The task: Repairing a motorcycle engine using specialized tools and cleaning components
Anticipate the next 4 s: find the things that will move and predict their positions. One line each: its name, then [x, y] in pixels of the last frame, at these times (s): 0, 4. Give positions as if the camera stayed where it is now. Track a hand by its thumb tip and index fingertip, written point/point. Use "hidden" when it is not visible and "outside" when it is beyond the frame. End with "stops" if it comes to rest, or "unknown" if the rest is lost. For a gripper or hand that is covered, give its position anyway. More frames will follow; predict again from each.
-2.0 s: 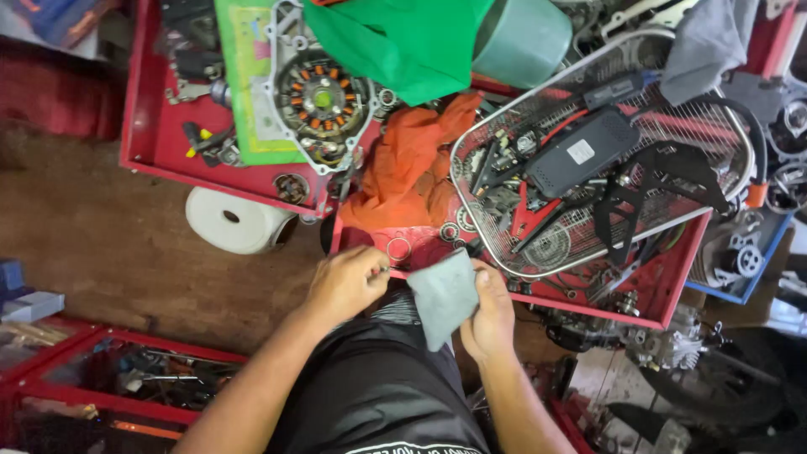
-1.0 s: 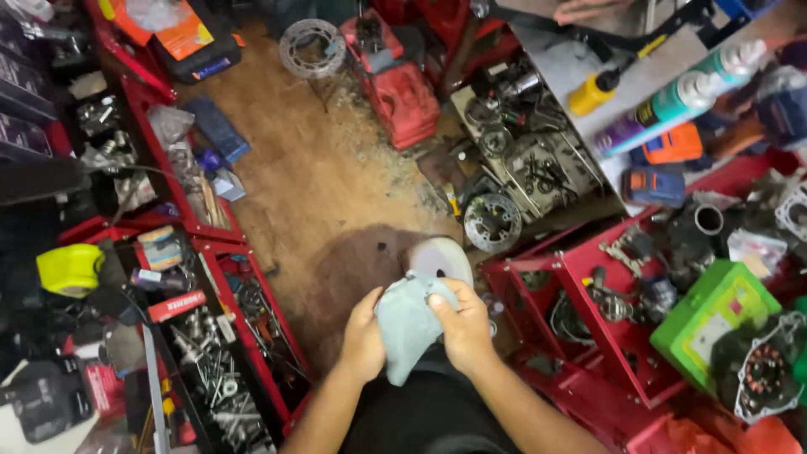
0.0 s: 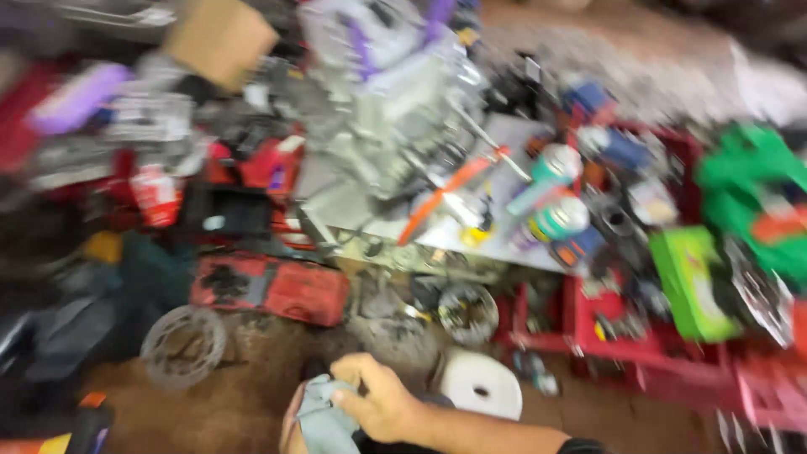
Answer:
right hand: [338, 396]/[339, 377] [304, 259]/[320, 266]

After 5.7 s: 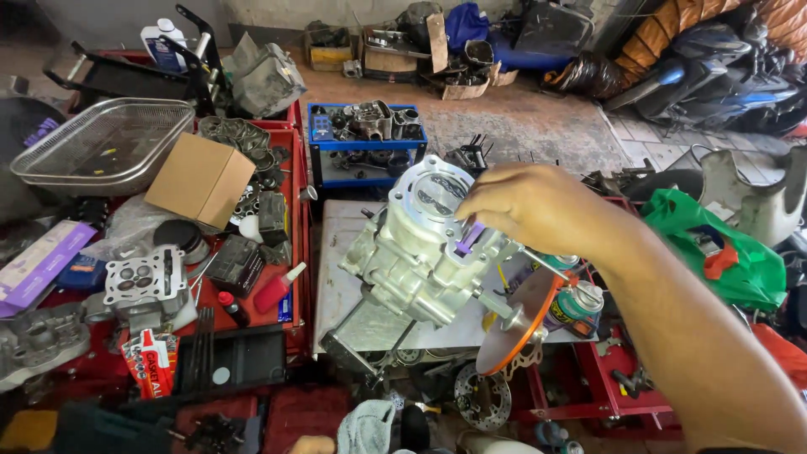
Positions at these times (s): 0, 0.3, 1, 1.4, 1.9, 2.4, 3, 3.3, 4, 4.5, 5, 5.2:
grey cleaning cloth: hidden hidden [373, 428] [370, 425] [354, 415] [392, 407] [337, 419] [297, 442] hidden hidden [450, 257] [425, 292]
right hand: [475, 216]/[466, 219] [469, 221]/[450, 236] [486, 221]/[447, 239] [484, 222]/[460, 240] [488, 227]/[457, 214] [387, 402]/[378, 369] outside/[325, 431] outside [481, 196]/[492, 191] [480, 187]/[489, 188] [552, 163]/[572, 170] [649, 227]/[661, 245]

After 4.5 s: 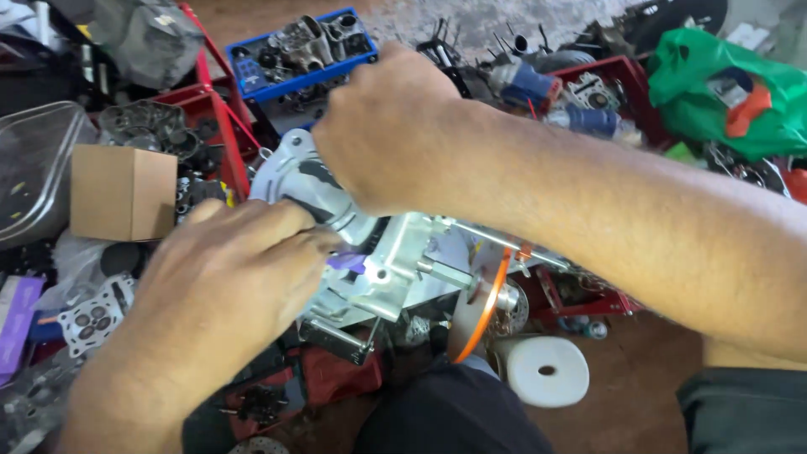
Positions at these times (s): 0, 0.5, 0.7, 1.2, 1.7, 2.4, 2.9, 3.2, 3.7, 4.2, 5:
grey cleaning cloth: hidden [297, 304] [307, 325] [323, 359] [331, 377] [351, 352] [350, 356] [343, 373] [337, 440] [261, 374] [262, 386]
left hand: [318, 267]/[322, 252] [299, 241]/[305, 242] [311, 268]/[318, 253] [290, 249]/[295, 251] [331, 341]/[328, 337] [357, 300]/[354, 305] [350, 301]/[348, 295] [315, 341]/[317, 332] [334, 420]/[329, 423] [294, 395]/[269, 363] [492, 416]/[461, 373]
right hand: [347, 168]/[370, 158] [413, 125]/[447, 125] [540, 226]/[575, 233] [563, 439]/[563, 439] [375, 329]/[387, 330] [352, 315]/[371, 307] [357, 306]/[372, 312] [355, 382]/[356, 342] [329, 431]/[336, 373] outside outside

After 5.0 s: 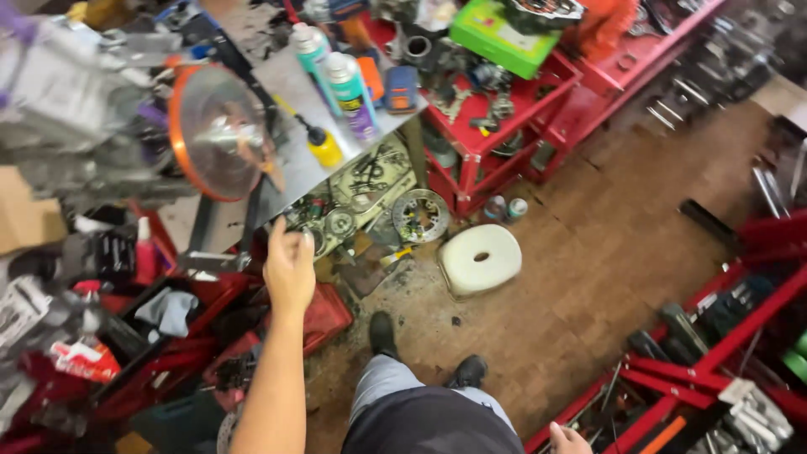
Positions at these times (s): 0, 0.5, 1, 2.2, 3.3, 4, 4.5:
copper head gasket: [262, 164] [262, 164] [269, 147] outside outside outside outside
left hand: [304, 237]/[280, 219] [277, 175]/[254, 152] [290, 169]/[287, 161] [557, 428]/[564, 412] [478, 357]/[466, 350] [443, 329]/[440, 329] [472, 323]/[478, 317]

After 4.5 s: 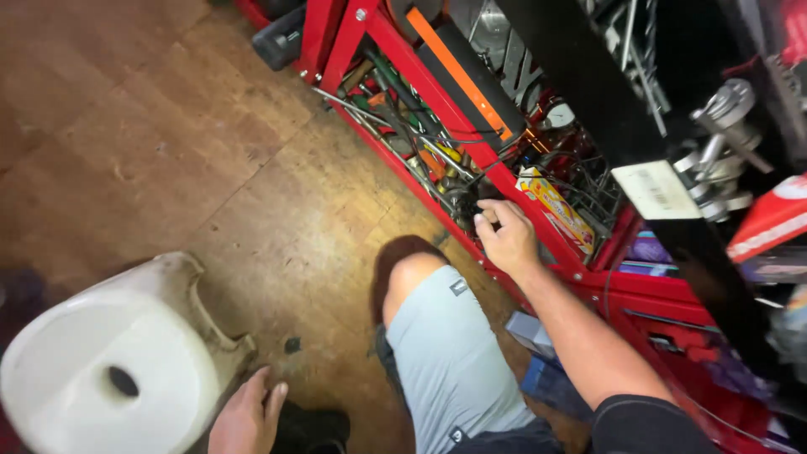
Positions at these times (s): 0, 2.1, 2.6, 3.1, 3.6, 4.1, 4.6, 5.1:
black and orange corded device: [460, 76] outside outside hidden hidden hidden hidden hidden
orange metal gauge holder: [535, 143] [535, 143] [535, 143] [520, 138] [509, 134] [524, 113] [507, 151] hidden
right hand: [481, 217]/[480, 202] outside outside unknown

